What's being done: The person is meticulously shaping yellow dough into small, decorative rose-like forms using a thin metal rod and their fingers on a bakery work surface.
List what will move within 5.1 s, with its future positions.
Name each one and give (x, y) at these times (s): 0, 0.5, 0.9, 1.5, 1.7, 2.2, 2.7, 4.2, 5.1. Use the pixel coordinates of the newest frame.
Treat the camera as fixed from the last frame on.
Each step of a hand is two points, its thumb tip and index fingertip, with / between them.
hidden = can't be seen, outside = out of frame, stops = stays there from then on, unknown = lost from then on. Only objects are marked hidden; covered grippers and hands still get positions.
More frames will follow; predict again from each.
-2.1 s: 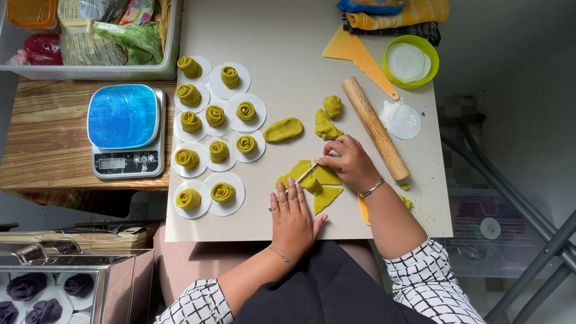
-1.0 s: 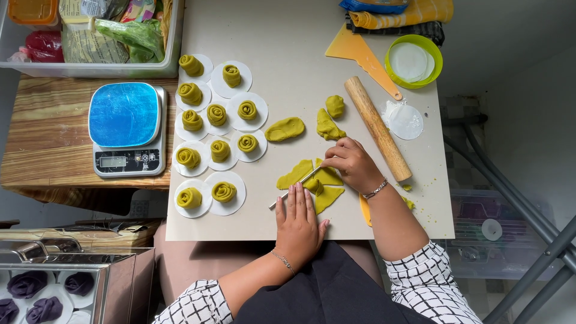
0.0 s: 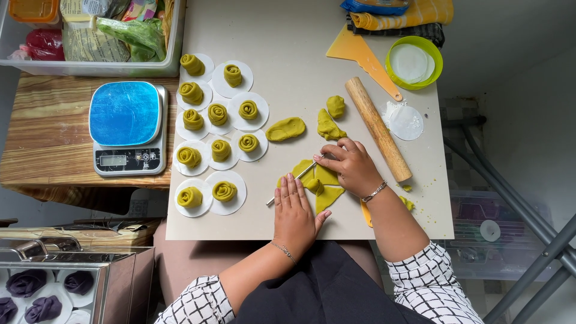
left hand: (332, 212)/(298, 181) (330, 214)/(302, 184) (334, 219)/(307, 187) (332, 212)/(300, 179) (332, 209)/(297, 176) (329, 202)/(293, 172) (326, 197)/(290, 169) (333, 217)/(301, 181) (331, 211)/(296, 182)
right hand: (331, 162)/(319, 163) (332, 161)/(317, 159) (332, 163)/(322, 164) (331, 162)/(317, 159) (332, 162)/(316, 157) (332, 160)/(312, 154) (326, 158)/(310, 152) (323, 164)/(315, 161) (326, 165)/(313, 161)

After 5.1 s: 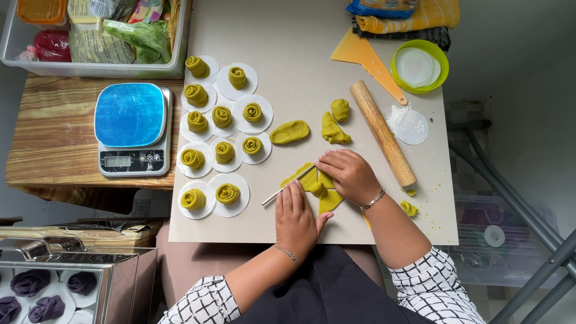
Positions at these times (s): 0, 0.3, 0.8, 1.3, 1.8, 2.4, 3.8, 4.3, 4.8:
thin metal rod: (294, 181) (293, 178) (291, 176) (290, 176) (299, 181) (297, 183) (297, 187) (301, 193) (300, 192)
left hand: (334, 215)/(299, 186) (332, 211)/(296, 182) (326, 203)/(293, 178) (325, 200)/(290, 176) (323, 209)/(292, 184) (330, 220)/(301, 190) (328, 218)/(303, 186) (338, 230)/(314, 197) (341, 228)/(313, 194)
right hand: (330, 169)/(316, 165) (329, 168)/(314, 164) (327, 166)/(311, 161) (324, 166)/(309, 160) (322, 161)/(319, 166) (321, 166)/(319, 168) (329, 164)/(326, 168) (335, 169)/(327, 174) (329, 170)/(325, 175)

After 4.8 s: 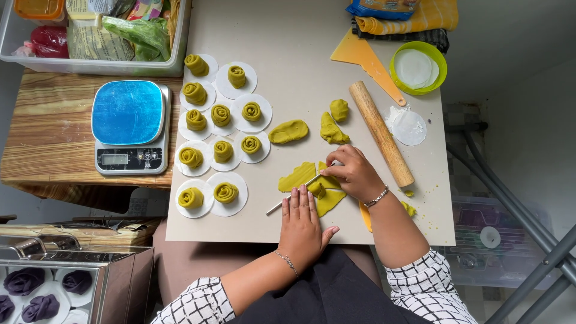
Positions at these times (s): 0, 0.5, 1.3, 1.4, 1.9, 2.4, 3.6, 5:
thin metal rod: (299, 191) (298, 189) (298, 189) (298, 189) (296, 186) (295, 185) (292, 181) (291, 179)
left hand: (339, 228)/(311, 193) (338, 225)/(308, 190) (337, 228)/(310, 190) (339, 231)/(310, 191) (339, 226)/(308, 187) (339, 224)/(305, 186) (335, 211)/(298, 176) (337, 221)/(299, 186)
right hand: (327, 169)/(324, 174) (326, 168)/(320, 172) (328, 170)/(323, 173) (328, 170)/(322, 173) (330, 171)/(319, 170) (329, 169)/(320, 171) (329, 168)/(315, 166) (330, 167)/(316, 166)

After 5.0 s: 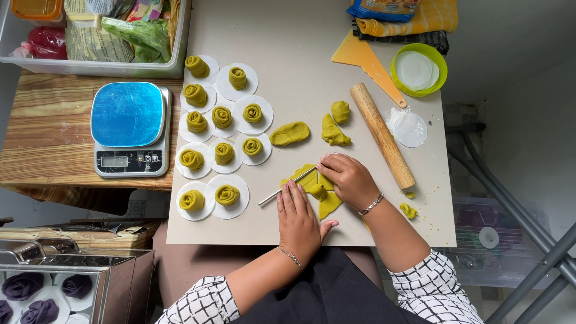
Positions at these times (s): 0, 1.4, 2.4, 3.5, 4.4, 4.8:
thin metal rod: (292, 182) (290, 177) (289, 165) (284, 171) (288, 176) (287, 177)
left hand: (339, 224)/(300, 188) (329, 207)/(291, 178) (305, 198)/(279, 176) (304, 197)/(278, 175) (307, 205)/(281, 180) (304, 206)/(283, 181)
right hand: (332, 170)/(318, 168) (326, 166)/(313, 161) (329, 153)/(318, 155) (312, 158)/(306, 160) (317, 159)/(309, 163) (316, 161)/(312, 167)

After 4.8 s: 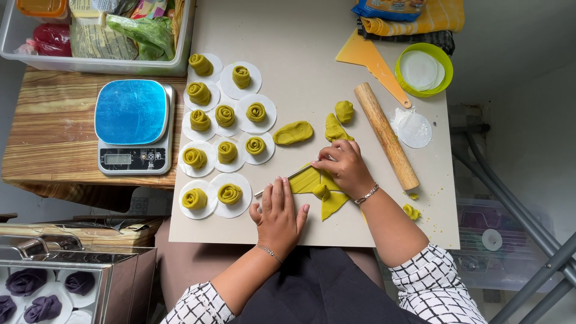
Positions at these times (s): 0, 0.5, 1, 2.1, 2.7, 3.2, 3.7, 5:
thin metal rod: (290, 176) (293, 181) (293, 180) (292, 180) (293, 180) (292, 181) (292, 182) (333, 153)
left hand: (307, 206)/(286, 181) (306, 210)/(290, 186) (323, 222)/(301, 193) (321, 214)/(295, 187) (319, 213)/(295, 188) (318, 215)/(295, 191) (315, 214)/(294, 191) (293, 221)/(287, 200)
right hand: (320, 161)/(315, 166) (324, 160)/(317, 165) (322, 159)/(315, 165) (324, 168)/(315, 170) (327, 168)/(317, 170) (328, 168)/(317, 171) (327, 170)/(318, 173) (389, 151)/(373, 152)

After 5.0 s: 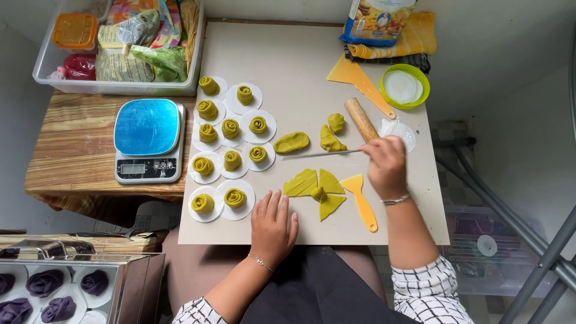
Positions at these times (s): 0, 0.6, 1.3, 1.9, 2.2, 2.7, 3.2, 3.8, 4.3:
thin metal rod: (325, 153) (353, 162) (328, 188) (328, 184) (328, 182) stops
left hand: (294, 215)/(287, 196) (305, 222)/(289, 195) (310, 222)/(287, 192) (324, 201)/(317, 174) (327, 199)/(318, 171) (330, 196)/(320, 169) (330, 204)/(320, 174) (331, 199)/(322, 171) (330, 199)/(322, 170)
right hand: (373, 147)/(360, 149) (375, 193)/(373, 191) (364, 210)/(350, 203) (364, 209)/(347, 200) (360, 206)/(348, 199) stops

